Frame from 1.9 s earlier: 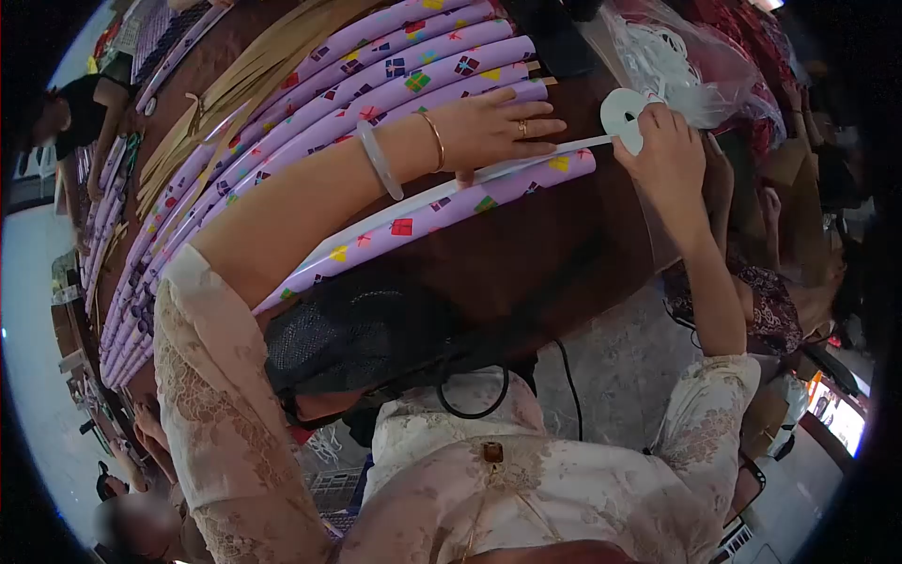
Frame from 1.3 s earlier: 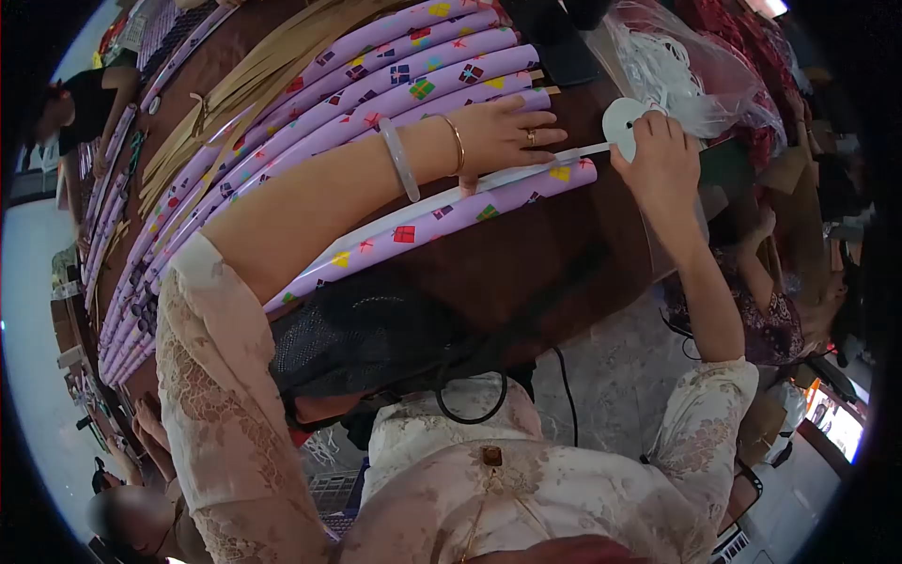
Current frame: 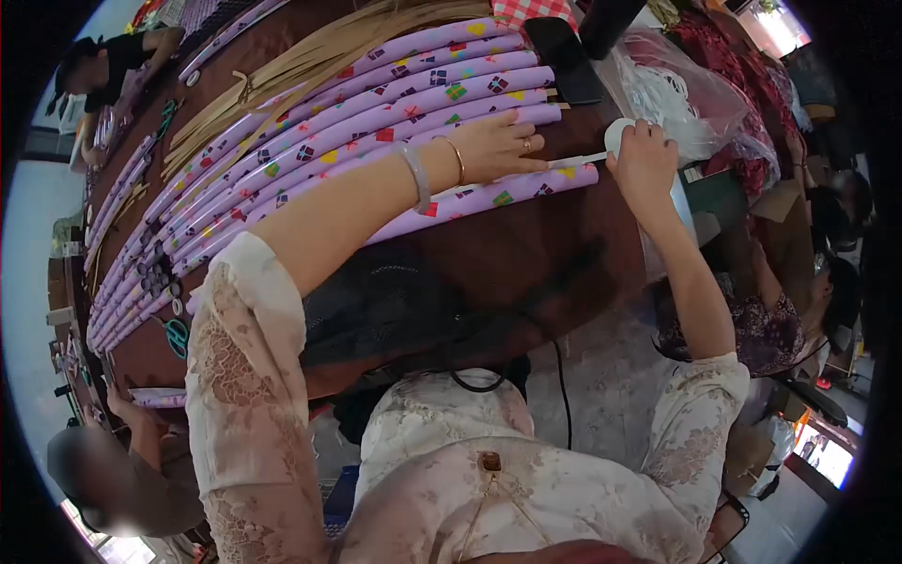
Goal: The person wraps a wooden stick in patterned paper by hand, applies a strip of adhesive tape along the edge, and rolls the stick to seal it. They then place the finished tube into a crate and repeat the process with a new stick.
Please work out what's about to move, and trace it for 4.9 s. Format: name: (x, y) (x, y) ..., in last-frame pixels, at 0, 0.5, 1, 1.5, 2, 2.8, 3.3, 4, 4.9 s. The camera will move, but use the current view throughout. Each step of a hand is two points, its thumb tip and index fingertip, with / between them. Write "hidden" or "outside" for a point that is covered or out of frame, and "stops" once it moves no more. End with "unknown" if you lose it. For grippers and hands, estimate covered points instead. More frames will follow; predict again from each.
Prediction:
purple patterned wrapping paper tube: (388, 227) (374, 233) (358, 238) (302, 256) (411, 226) (408, 227) (413, 226) (335, 249) (287, 277)
white double-sided tape roll: (626, 141) (622, 146) (586, 173) (591, 171) (599, 171) stops
left hand: (509, 171)/(543, 166) (480, 165)/(513, 163) (444, 186)/(478, 187) (509, 175)/(514, 159) (530, 168)/(526, 164) stops
right hand: (616, 156)/(631, 139) (600, 144)/(619, 127) (573, 185)/(589, 167) (548, 178)/(543, 167) (554, 179)/(552, 164) (553, 178)/(556, 169) (550, 174)/(557, 168) (549, 177)/(554, 170) (550, 168)/(551, 144)

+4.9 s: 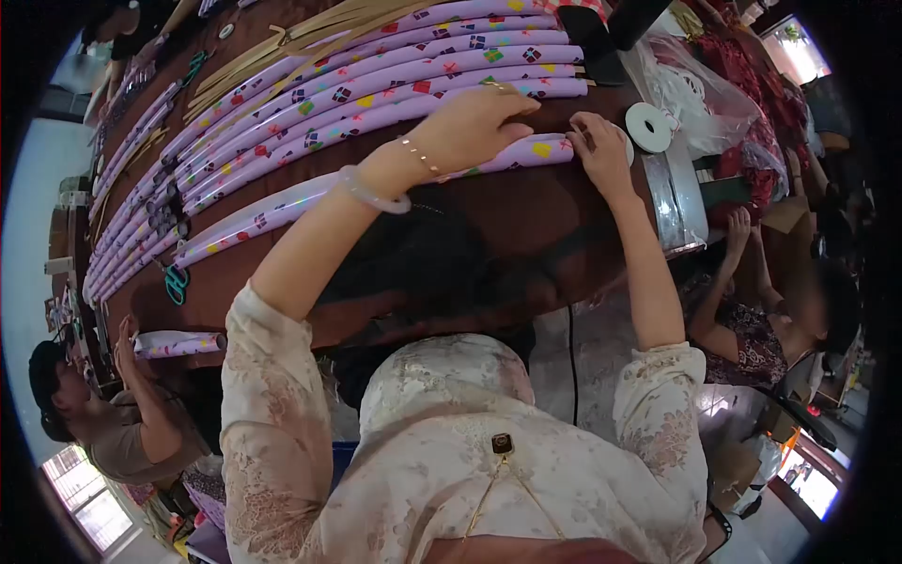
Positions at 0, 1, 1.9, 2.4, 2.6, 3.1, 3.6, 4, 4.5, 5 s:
purple patterned wrapping paper tube: (313, 199) (371, 181) (294, 204) (294, 202) (289, 201) (307, 186) (315, 193) (336, 189) (341, 184) (351, 180)
white double-sided tape roll: (617, 147) (607, 143) (648, 126) stops
left hand: (526, 130)/(536, 107) (259, 244)/(258, 224) (216, 270)/(207, 251) (227, 253)/(222, 229) (227, 256)/(219, 233) (243, 239)/(233, 226) (246, 243)/(237, 232) stops
right hand: (573, 137)/(576, 114) (594, 160)/(622, 143) (543, 135)/(540, 123) (463, 175)/(446, 155) (460, 176)/(448, 155) (506, 170)/(495, 143) (516, 158)/(500, 131) (518, 161)/(508, 133) (517, 168)/(508, 140) (510, 169)/(501, 143)

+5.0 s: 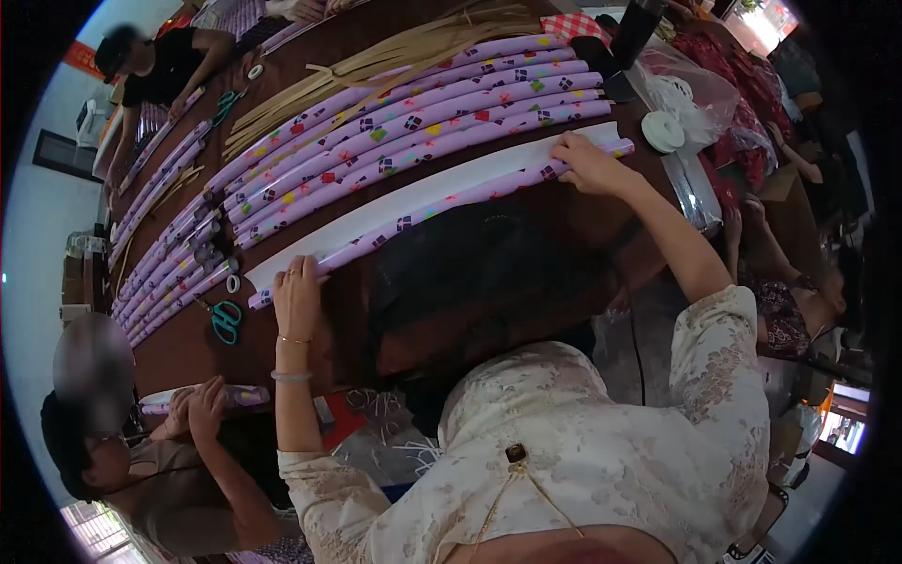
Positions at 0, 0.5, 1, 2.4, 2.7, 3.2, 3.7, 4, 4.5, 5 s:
purple patterned wrapping paper tube: (426, 203) (389, 219) (388, 219) (389, 212) (397, 210) (409, 206) (393, 214) (393, 213) (412, 206) (414, 209)
right hand: (563, 182)/(554, 161) (568, 170)/(553, 150) stops

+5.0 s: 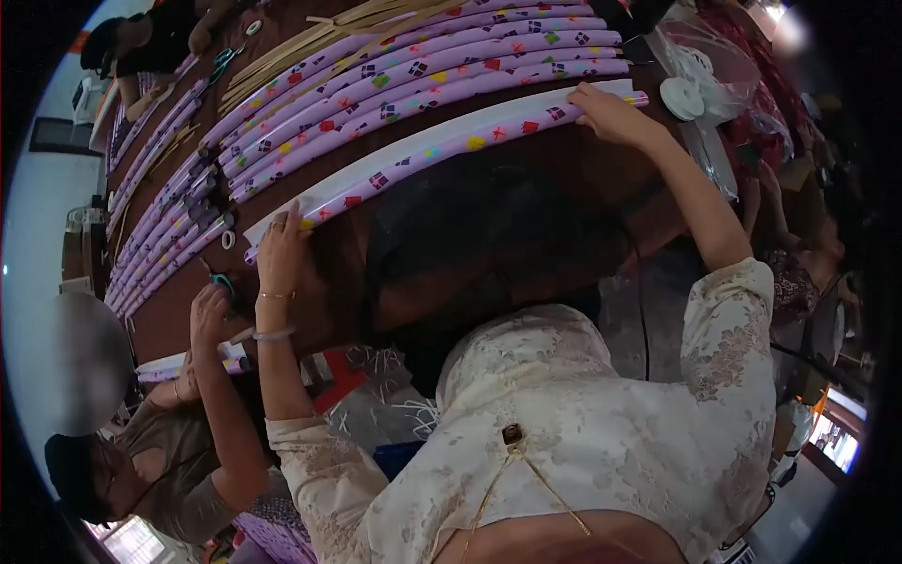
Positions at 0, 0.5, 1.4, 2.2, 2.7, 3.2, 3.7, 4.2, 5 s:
purple patterned wrapping paper tube: (417, 155) (401, 169) (339, 204) (358, 196) (330, 214) (330, 216) (336, 213) (340, 209) (342, 207)
left hand: (301, 233)/(295, 201) (304, 230)/(298, 214) (248, 247)/(228, 250) (249, 241)/(240, 239) stops
right hand: (581, 119)/(573, 103) (585, 131)/(567, 104) (339, 214)/(339, 195) (327, 213)/(327, 195) (246, 236)/(248, 228) (249, 234)/(252, 225) (250, 230)/(256, 221) stops

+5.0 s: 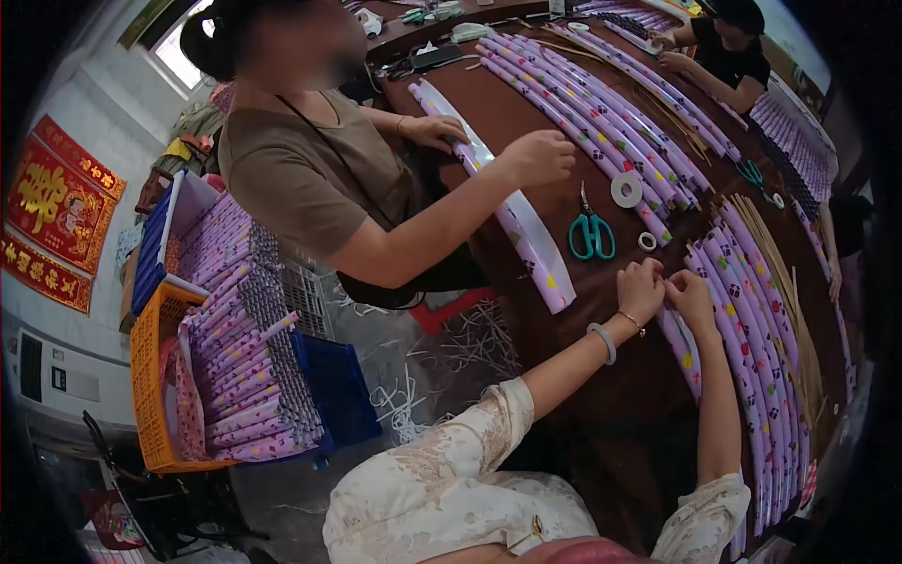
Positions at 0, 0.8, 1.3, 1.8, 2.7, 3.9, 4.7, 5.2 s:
purple patterned wrapping paper tube: (696, 386) (696, 386) (695, 387) (699, 397) (706, 416) (691, 416) (688, 418) (695, 422)
left hand: (658, 282)/(656, 268) (659, 282)/(658, 270) (659, 282)/(658, 270) (658, 281)/(657, 268) (651, 270)/(648, 257) (639, 260)/(637, 244) (642, 260)/(639, 246) (646, 266)/(644, 250)
right hand: (667, 283)/(671, 284) (669, 286)/(672, 283) (668, 285)/(672, 283) (681, 296)/(684, 296) unknown

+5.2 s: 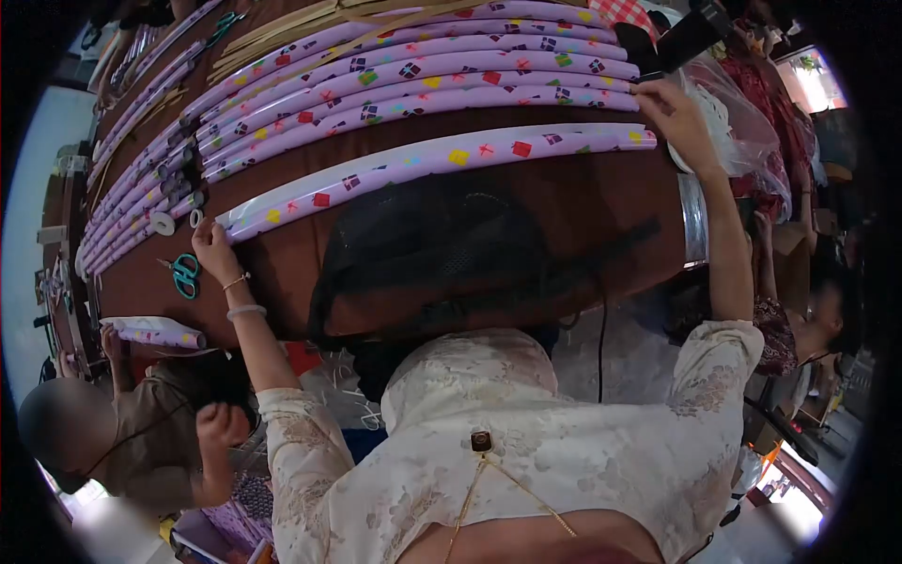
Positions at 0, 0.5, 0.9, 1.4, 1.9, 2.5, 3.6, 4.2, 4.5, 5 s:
purple patterned wrapping paper tube: (430, 158) (403, 165) (359, 175) (371, 164) (372, 171) (364, 173) (408, 161) stops
left hand: (214, 223)/(205, 219) (217, 221)/(209, 219) (212, 216)/(200, 211) (291, 220)/(277, 197) (293, 220)/(284, 207) (286, 223)/(276, 209) (288, 224)/(279, 205) (287, 220)/(282, 196) stops
right hand: (646, 100)/(642, 86) (557, 157)/(550, 133) (550, 165)/(540, 141) (553, 168)/(546, 145) (553, 167)/(546, 142) (554, 158)/(546, 136) (570, 173)/(578, 143) (620, 166)/(625, 146) (619, 160)/(621, 142) (621, 154)/(624, 134)

